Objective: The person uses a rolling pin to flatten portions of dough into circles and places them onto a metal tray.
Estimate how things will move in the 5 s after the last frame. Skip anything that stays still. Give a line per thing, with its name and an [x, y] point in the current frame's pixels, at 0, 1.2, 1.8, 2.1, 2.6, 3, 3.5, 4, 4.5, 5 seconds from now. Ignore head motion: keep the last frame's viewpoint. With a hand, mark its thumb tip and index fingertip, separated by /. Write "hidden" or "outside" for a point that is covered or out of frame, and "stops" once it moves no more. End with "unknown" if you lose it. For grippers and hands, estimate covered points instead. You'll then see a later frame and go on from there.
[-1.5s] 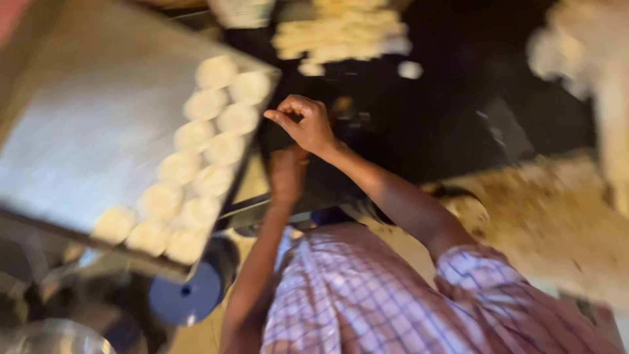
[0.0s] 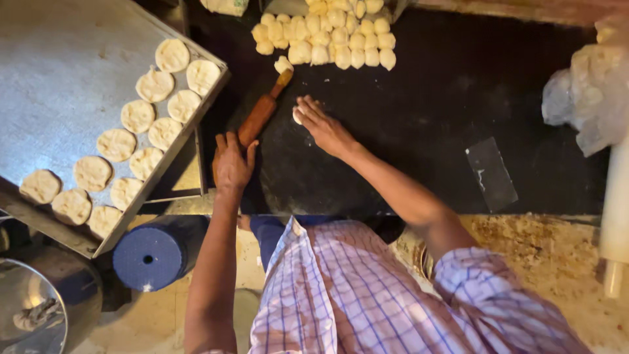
wooden rolling pin: [258, 118] [283, 118] [252, 118] [258, 127] [281, 116] [299, 136] [253, 137] [243, 126] stops
pale dough piece: [298, 116] [297, 127] [295, 114] [193, 136] [15, 159] [50, 155] [41, 168] stops
pale dough piece: [283, 65] [283, 65] [283, 65] [283, 65] [283, 65] [283, 65] [263, 61] [301, 112] [298, 123] [293, 122]
left hand: [257, 140]/[234, 133] [270, 121]/[252, 106] [249, 140]/[224, 136] [254, 145]/[235, 136] [260, 148]/[254, 128] [276, 155]/[267, 136] [249, 160]/[227, 144] [247, 146]/[222, 145] [245, 150]/[218, 146] [247, 152]/[219, 147]
right hand: [315, 121]/[299, 105] [309, 82]/[308, 77] [297, 115]/[296, 108] [188, 125]/[191, 122] [26, 165]/[14, 147] [23, 151]/[25, 127] [257, 71]/[257, 53] [310, 124]/[301, 102] [305, 132]/[287, 111] [290, 144]/[286, 106]

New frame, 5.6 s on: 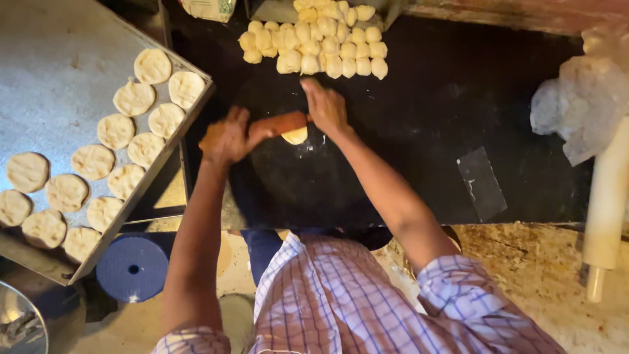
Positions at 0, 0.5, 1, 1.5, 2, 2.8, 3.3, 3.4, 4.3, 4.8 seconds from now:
wooden rolling pin: [278, 124] [244, 130] [254, 132] [274, 133] [294, 133] [251, 119] [244, 117] [248, 118] [248, 122] [284, 129]
pale dough piece: [294, 133] [290, 132] [47, 137] [56, 133] [70, 136] stops
pale dough piece: [288, 63] [288, 63] [288, 63] [288, 63] [288, 63] [295, 51] [305, 111] [306, 113] [297, 122] [302, 134]
left hand: [271, 132]/[247, 116] [247, 152]/[224, 149] [248, 155]/[227, 138] [250, 155]/[244, 136] [276, 162]/[274, 143] [252, 144]/[228, 137] [249, 141]/[224, 138] [250, 142]/[224, 137] [252, 149]/[228, 141] [278, 140]/[256, 120]
right hand: [308, 86]/[304, 79] [289, 126]/[293, 116] [69, 137]/[63, 134] [56, 125]/[52, 111] [79, 116]/[54, 107] [306, 49]/[297, 37] [312, 121]/[304, 99] [310, 125]/[309, 99] [293, 148]/[298, 109] [313, 93]/[314, 94]

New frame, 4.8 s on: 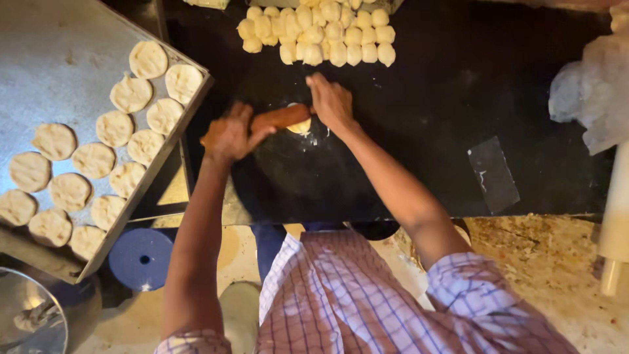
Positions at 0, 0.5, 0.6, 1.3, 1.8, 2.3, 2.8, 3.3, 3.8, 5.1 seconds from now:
wooden rolling pin: [280, 118] [233, 114] [245, 120] [256, 119] [258, 123] [247, 116] [239, 116] [243, 124] [278, 118] [262, 136]
pale dough piece: [299, 123] [293, 119] [298, 130] [86, 100] stops
pale dough piece: [288, 54] [288, 54] [288, 54] [288, 54] [298, 41] [303, 107] [291, 100] [301, 126] [295, 132] [98, 61]
left hand: [273, 129]/[250, 109] [243, 141]/[218, 133] [241, 141]/[214, 132] [247, 150]/[231, 128] [249, 148]/[230, 127] [249, 142]/[222, 128] [246, 145]/[219, 135] [250, 146]/[219, 134] [270, 128]/[248, 109] [258, 157]/[239, 141]
right hand: [309, 80]/[310, 81] [292, 116]/[294, 106] [284, 130]/[287, 123] [35, 109]/[40, 105] [281, 60]/[278, 43] [304, 112]/[303, 89] [300, 107]/[288, 89] [285, 153]/[292, 119] [309, 87]/[307, 83] [80, 83]/[51, 52]

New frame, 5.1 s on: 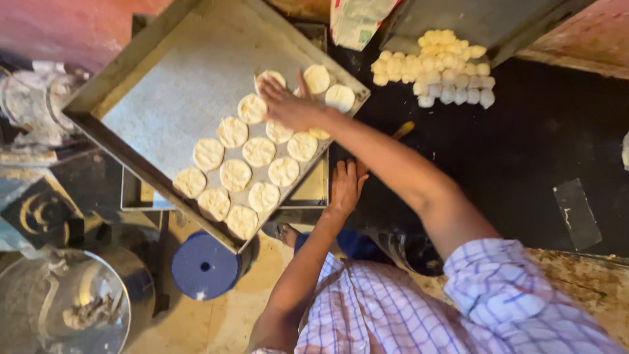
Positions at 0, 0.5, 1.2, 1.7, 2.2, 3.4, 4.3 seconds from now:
wooden rolling pin: [374, 157] [375, 150] [370, 143] [364, 143] [370, 140] [364, 150] [381, 154]
pale dough piece: [426, 100] [433, 96] [408, 111] [391, 117] [405, 146] [327, 108] [292, 70]
left hand: [366, 175]/[351, 159] [370, 170]/[351, 156] [369, 164]/[348, 153] [366, 164]/[344, 157] [369, 159]/[346, 151] [359, 171]/[341, 157] [370, 175]/[357, 156]
right hand: [267, 99]/[258, 74] [436, 106]/[434, 98] [426, 128]/[415, 114] [411, 129]/[399, 117] [405, 164]/[408, 140] [336, 101]/[336, 100] [402, 84]/[398, 78]

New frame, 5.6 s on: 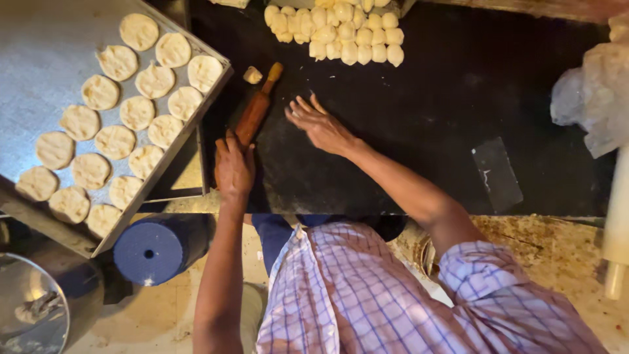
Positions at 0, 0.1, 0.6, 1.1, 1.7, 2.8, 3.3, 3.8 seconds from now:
wooden rolling pin: [252, 118] [255, 121] [287, 119] [267, 116] [274, 130] [267, 140] [255, 141] [235, 137]
pale dough piece: [293, 112] [302, 119] [301, 113] [301, 113] [1, 173] outside outside outside
pale dough piece: [253, 75] [253, 75] [253, 75] [253, 75] [253, 75] [253, 75] [253, 75] [201, 83]
left hand: [253, 146]/[229, 130] [255, 147]/[231, 130] [282, 134]/[262, 110] [267, 147]/[247, 130] [269, 150]/[249, 136] [256, 156]/[246, 139] [209, 164]/[192, 147] [225, 162]/[206, 141]
right hand: [300, 126]/[293, 99] [294, 138]/[297, 100] [314, 78]/[312, 73] [312, 94]/[316, 78] [30, 154]/[25, 155] outside outside [212, 86]/[207, 73]

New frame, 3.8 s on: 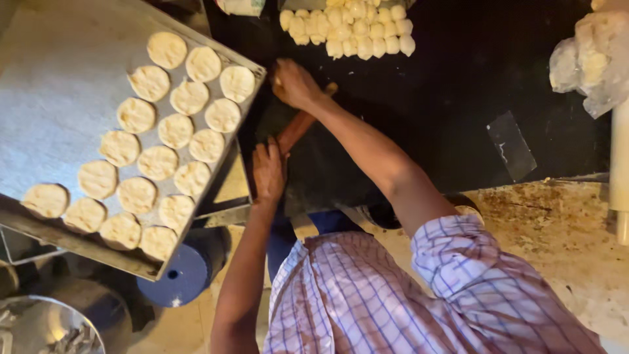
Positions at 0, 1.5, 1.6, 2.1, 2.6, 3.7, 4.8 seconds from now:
pale dough piece: [276, 79] [343, 113] [343, 113] [343, 113] [341, 112] [331, 119] [342, 119]
left hand: [288, 155]/[270, 137] [297, 148]/[274, 134] [300, 147]/[277, 133] [297, 149]/[276, 133] [293, 153]/[269, 140] [292, 152]/[266, 139] [307, 146]/[284, 145]
right hand: [275, 84]/[271, 72] [428, 147]/[425, 141] [460, 165]/[454, 157] [408, 133]/[407, 133] [347, 119]/[348, 112] [331, 140]/[332, 108] [348, 104]/[349, 90]

